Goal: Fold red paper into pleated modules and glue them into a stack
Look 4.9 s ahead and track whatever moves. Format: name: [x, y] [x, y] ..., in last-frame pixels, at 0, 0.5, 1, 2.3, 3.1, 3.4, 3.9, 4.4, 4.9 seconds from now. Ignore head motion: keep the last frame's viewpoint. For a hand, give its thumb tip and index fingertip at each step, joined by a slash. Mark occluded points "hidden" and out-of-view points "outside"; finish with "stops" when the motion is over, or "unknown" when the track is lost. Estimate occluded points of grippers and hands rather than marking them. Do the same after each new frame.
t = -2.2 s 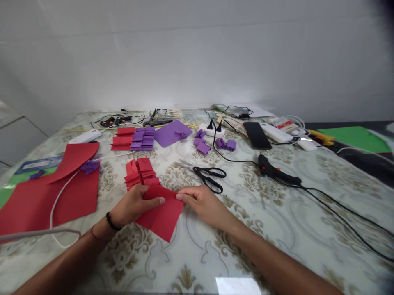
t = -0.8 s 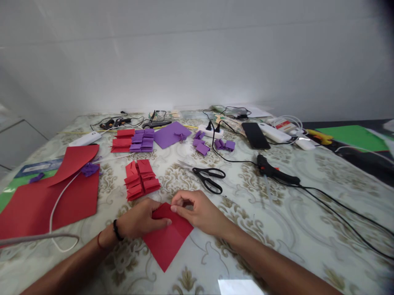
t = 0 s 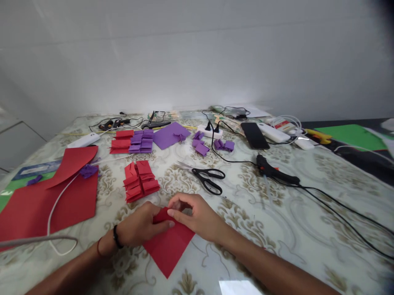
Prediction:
red paper sheet with folds: [168, 241] [169, 229] [166, 229] [160, 220] [173, 234] [178, 218] [170, 234] [158, 222] [166, 230]
left hand: [173, 223]/[155, 228] [170, 207]/[156, 221] [167, 203]/[159, 219] [160, 195]/[159, 204] [162, 216]/[166, 216] [157, 200]/[155, 202] [172, 213]/[175, 218] [160, 200]/[158, 210] [166, 207]/[169, 209]
right hand: [168, 212]/[169, 213] [172, 205]/[174, 208] [174, 207]/[176, 209] [182, 194]/[182, 194] [176, 214]/[176, 216] [183, 204]/[183, 204] [176, 214]/[176, 215] [186, 203]/[185, 203] [175, 209]/[175, 212]

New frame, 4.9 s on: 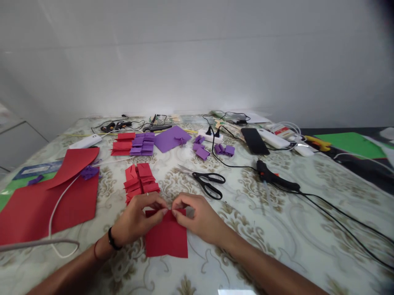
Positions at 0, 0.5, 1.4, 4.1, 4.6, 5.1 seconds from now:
red paper sheet with folds: [166, 234] [174, 228] [163, 211] [166, 216] stops
left hand: [166, 210]/[169, 212] [159, 210]/[160, 211] [162, 197]/[160, 192] [169, 205]/[171, 211] [169, 205]/[169, 209] [169, 207]/[170, 212]
right hand: [175, 212]/[175, 215] [179, 209]/[179, 212] [182, 194]/[172, 188] [167, 216]/[175, 222] unknown

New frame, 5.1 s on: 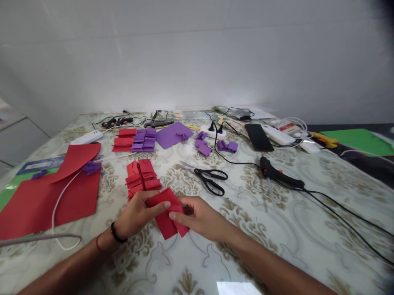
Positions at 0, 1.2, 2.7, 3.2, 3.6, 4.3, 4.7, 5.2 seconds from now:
red paper sheet with folds: [167, 213] [173, 220] [171, 220] [171, 222] [170, 222] [167, 208] [162, 199] [162, 198]
left hand: [171, 203]/[172, 208] [175, 216]/[164, 223] [174, 215]/[171, 219] [174, 217]/[167, 222] [174, 218]/[162, 222] unknown
right hand: [167, 216]/[176, 220] [171, 203]/[183, 212] [172, 201]/[183, 212] [173, 200]/[181, 211] [174, 199]/[179, 210] [170, 204]/[187, 215] [168, 206]/[179, 216] [171, 200]/[178, 216]

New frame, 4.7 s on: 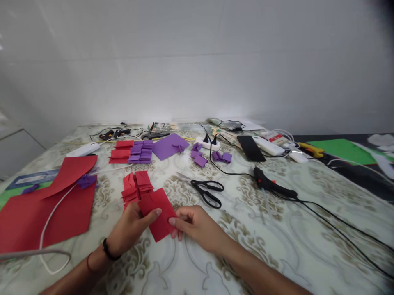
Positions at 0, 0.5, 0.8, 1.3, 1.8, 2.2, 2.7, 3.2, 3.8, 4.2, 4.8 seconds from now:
red paper sheet with folds: [158, 214] [158, 212] [161, 216] [163, 220] [167, 230] [167, 235] [165, 239] [165, 223] [168, 228] [167, 227] [166, 224]
left hand: [163, 209]/[161, 220] [161, 207]/[160, 216] [164, 210]/[164, 221] [165, 214]/[159, 224] [169, 224]/[167, 230] [170, 230]/[164, 236] [169, 233]/[163, 238] [167, 218]/[166, 218] [168, 228]/[161, 235] [169, 226]/[160, 236] [168, 222]/[161, 230]
right hand: [165, 221]/[177, 231] [168, 215]/[175, 232] [168, 214]/[179, 229] [170, 213]/[185, 230] [171, 213]/[186, 230] [170, 214]/[186, 230] [172, 213]/[174, 226] [172, 212]/[175, 223] [172, 216]/[173, 221] [174, 216]/[174, 220] [175, 212]/[176, 216]

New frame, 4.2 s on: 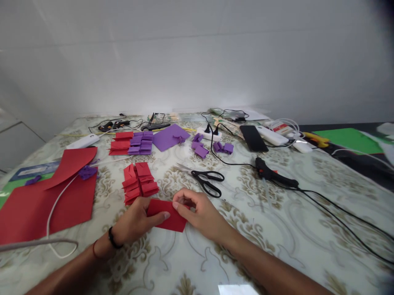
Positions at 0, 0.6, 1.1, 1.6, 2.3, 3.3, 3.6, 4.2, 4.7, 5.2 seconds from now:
red paper sheet with folds: [167, 215] [166, 212] [166, 220] [166, 225] [166, 220] [159, 211] [166, 218] [174, 215] [173, 214] [173, 227]
left hand: [169, 214]/[160, 223] [168, 210]/[161, 218] [171, 214]/[165, 224] [167, 207]/[168, 215] [168, 206]/[171, 212] [156, 197]/[156, 203] [165, 208]/[168, 211] [158, 207]/[157, 209] [157, 201]/[155, 203] [168, 213]/[169, 217]
right hand: [174, 204]/[174, 209] [175, 201]/[175, 205] [173, 206]/[174, 208] [175, 212]/[176, 213] [172, 208]/[173, 210] [184, 197]/[183, 197] [173, 211]/[172, 213] [180, 206]/[179, 208] [177, 205]/[178, 207] [175, 215]/[174, 217]

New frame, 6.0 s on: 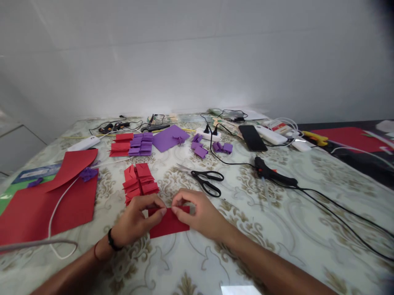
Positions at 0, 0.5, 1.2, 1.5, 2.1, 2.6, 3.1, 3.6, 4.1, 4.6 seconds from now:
red paper sheet with folds: [169, 222] [174, 220] [167, 212] [164, 202] [167, 198] [164, 199] [156, 193] [164, 199] [184, 177] [166, 199]
left hand: [165, 208]/[166, 214] [158, 210]/[160, 212] [165, 211]/[161, 218] [165, 205]/[165, 209] [170, 212]/[167, 222] [165, 214]/[163, 224] [162, 211]/[158, 222] [165, 216]/[163, 221] [151, 190]/[147, 196] [161, 197]/[163, 194]
right hand: [175, 209]/[174, 210] [177, 211]/[178, 212] [173, 210]/[173, 208] [174, 212]/[171, 212] [170, 212]/[169, 212] [175, 214]/[174, 212] [179, 200]/[181, 197] [171, 215]/[173, 216] [185, 192]/[184, 189] [177, 198]/[179, 194]

